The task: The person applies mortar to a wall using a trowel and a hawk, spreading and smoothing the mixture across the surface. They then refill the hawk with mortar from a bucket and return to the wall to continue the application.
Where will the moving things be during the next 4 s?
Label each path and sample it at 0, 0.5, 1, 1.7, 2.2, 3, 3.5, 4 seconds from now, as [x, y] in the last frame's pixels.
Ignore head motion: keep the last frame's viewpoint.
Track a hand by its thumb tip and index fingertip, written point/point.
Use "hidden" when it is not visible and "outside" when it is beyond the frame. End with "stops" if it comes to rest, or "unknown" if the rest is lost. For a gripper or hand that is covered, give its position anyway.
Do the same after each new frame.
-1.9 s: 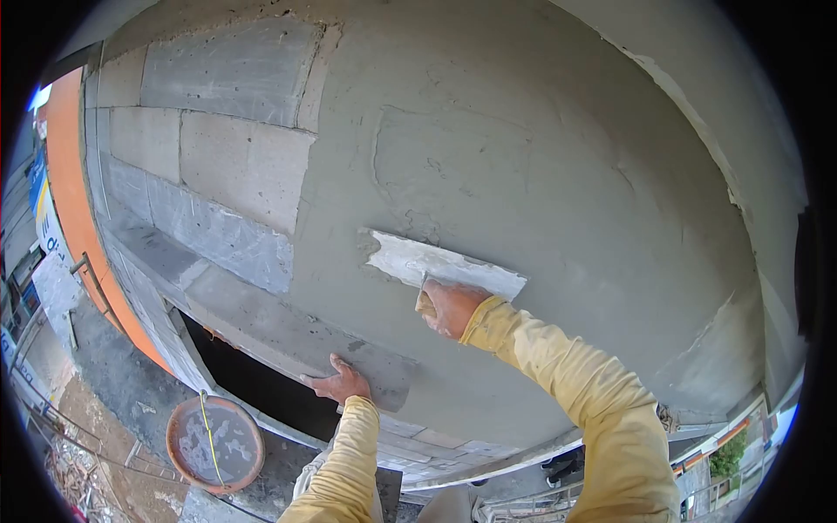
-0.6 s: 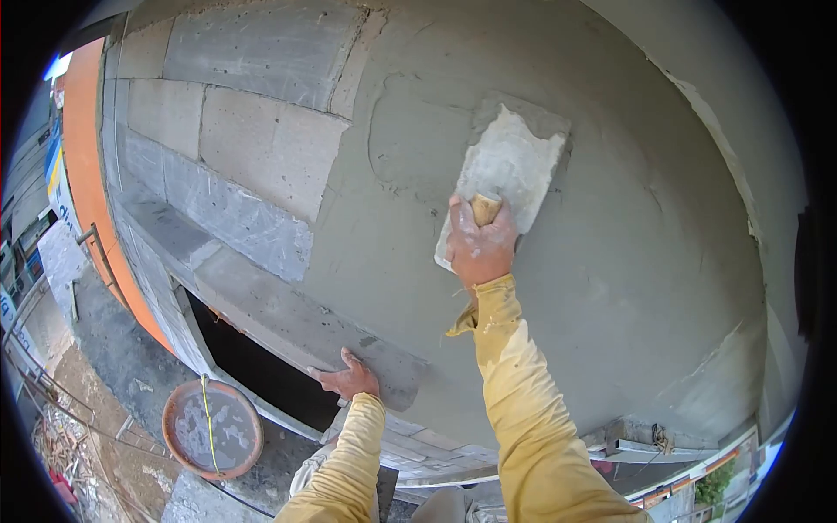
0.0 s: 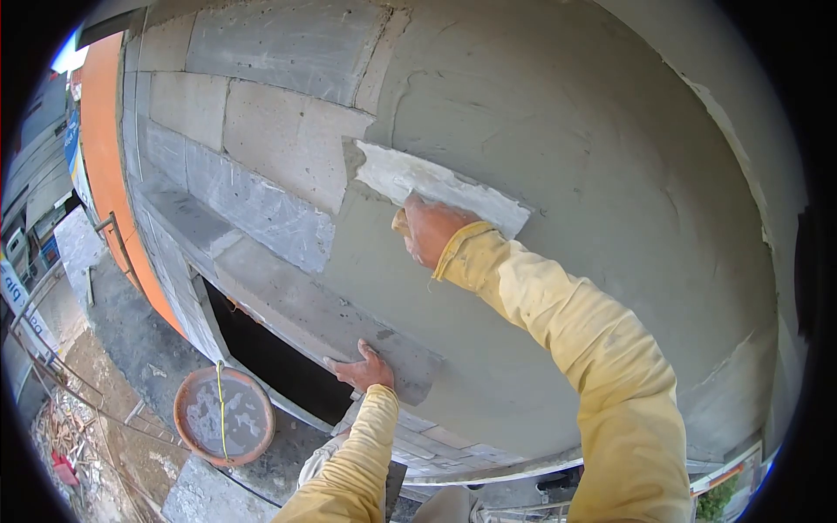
rectangular plastering trowel with wooden handle: [438, 191] [548, 59] [658, 235] [641, 278] [549, 288] [583, 183] [566, 284] [600, 132]
right hand: [412, 238]/[421, 217] [494, 76]/[521, 66] [627, 215]/[633, 231] [612, 285]/[613, 283] [540, 334]/[547, 315] [554, 193]/[559, 200] [556, 333]/[566, 321] [568, 174]/[583, 158]

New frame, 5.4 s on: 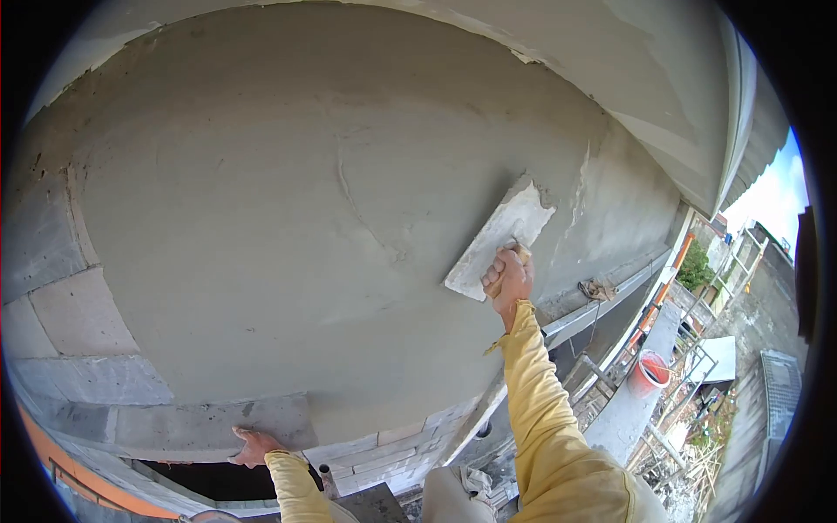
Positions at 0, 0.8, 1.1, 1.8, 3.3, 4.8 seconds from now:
rectangular plastering trowel with wooden handle: [500, 238] [202, 260] [235, 257] [186, 235] [396, 292] [207, 225]
right hand: [503, 246]/[506, 246] [205, 294]/[210, 270] [241, 303]/[252, 284] [175, 296]/[183, 262] [393, 335]/[392, 314] [201, 265]/[219, 244]

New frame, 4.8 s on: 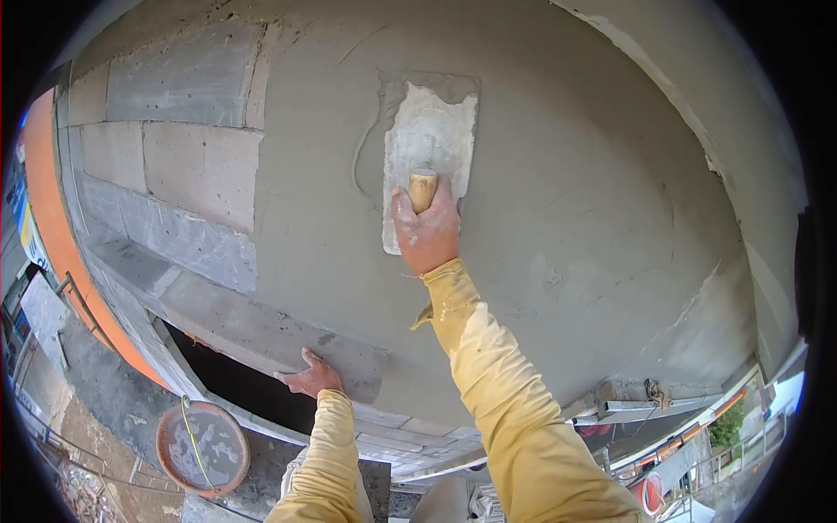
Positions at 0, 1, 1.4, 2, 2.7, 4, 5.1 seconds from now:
rectangular plastering trowel with wooden handle: [429, 160] [405, 50] outside [374, 73] [355, 23] [633, 343] [689, 261]
right hand: [405, 192]/[429, 183] [406, 97]/[396, 69] [313, 36]/[328, 4] [365, 123]/[388, 93] [332, 63]/[345, 35] [631, 341]/[637, 340] [694, 278]/[692, 263]

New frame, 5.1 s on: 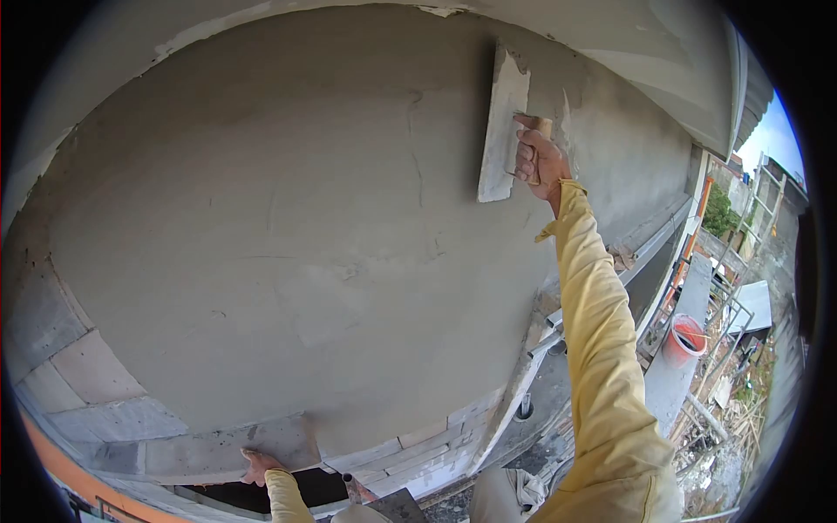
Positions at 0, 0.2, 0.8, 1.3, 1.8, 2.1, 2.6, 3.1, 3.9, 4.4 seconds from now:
rectangular plastering trowel with wooden handle: [505, 124] [428, 112] [322, 323] [293, 345] [519, 205] [554, 213] [484, 236] [396, 364] [403, 161] [497, 158]
right hand: [523, 136]/[514, 123] [455, 127]/[445, 111] [358, 339]/[339, 312] [312, 371]/[296, 340] [514, 229]/[529, 208] [542, 223]/[555, 211] [470, 267]/[482, 258] [418, 386]/[405, 373] [420, 233]/[411, 204] [500, 167]/[496, 151]

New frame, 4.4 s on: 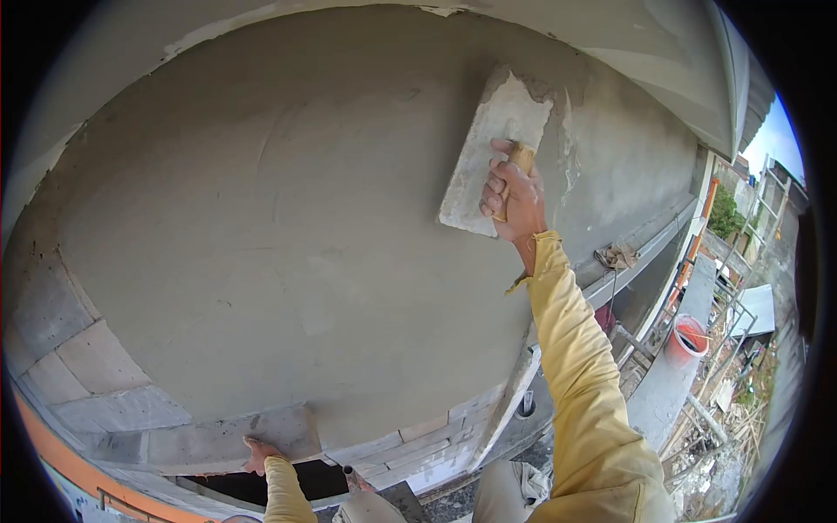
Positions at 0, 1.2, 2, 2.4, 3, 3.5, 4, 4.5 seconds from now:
rectangular plastering trowel with wooden handle: [496, 154] [509, 139] [576, 232] [414, 242] [551, 152] [600, 215] [569, 157] [551, 226]
left hand: [245, 434]/[244, 465] [245, 431]/[247, 460] [246, 431]/[250, 456] [247, 433]/[249, 460] [242, 431]/[248, 448] [241, 433]/[250, 449] [239, 432]/[250, 449] [236, 433]/[243, 449]
right hand: [498, 163]/[495, 147] [505, 140]/[508, 137] [580, 228]/[586, 229] [434, 278]/[429, 246] [552, 166]/[563, 151] [592, 211]/[602, 210] [578, 164]/[580, 158] [568, 232]/[566, 223]

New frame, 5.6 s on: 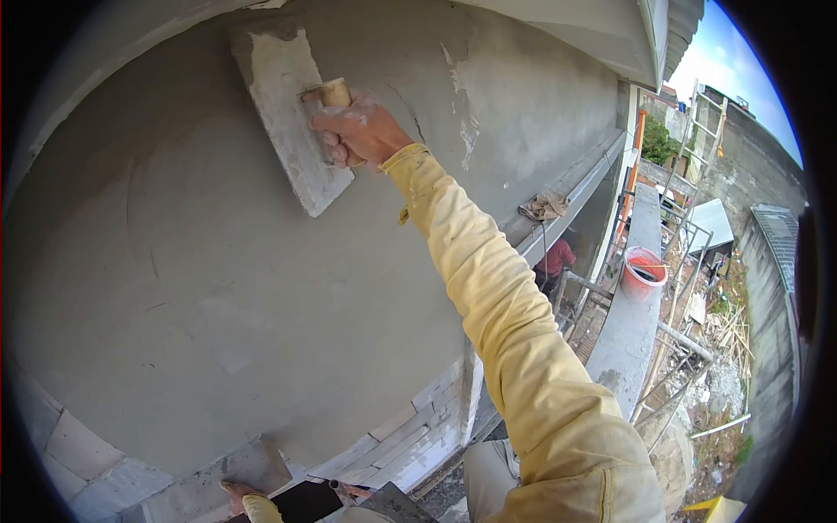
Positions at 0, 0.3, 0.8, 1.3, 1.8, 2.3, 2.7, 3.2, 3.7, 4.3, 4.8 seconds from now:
rectangular plastering trowel with wooden handle: [296, 118] [339, 205] [408, 143] [218, 201] [192, 348] [295, 130] [489, 135] [550, 357] outside outside outside
left hand: [220, 478]/[234, 500] [218, 476]/[238, 501] [221, 476]/[236, 502] [221, 478]/[235, 508] [222, 479]/[233, 511] [222, 478]/[234, 508] [223, 476]/[237, 507] [220, 472]/[232, 480] [218, 476]/[232, 482] [218, 482]/[226, 491] [213, 477]/[229, 493]
right hand: [319, 127]/[315, 121] [360, 235]/[357, 219] [431, 151]/[427, 141] [263, 208]/[253, 186] [225, 367]/[202, 335] [309, 166]/[316, 128] [483, 144]/[499, 133] [562, 378]/[569, 361] outside outside outside

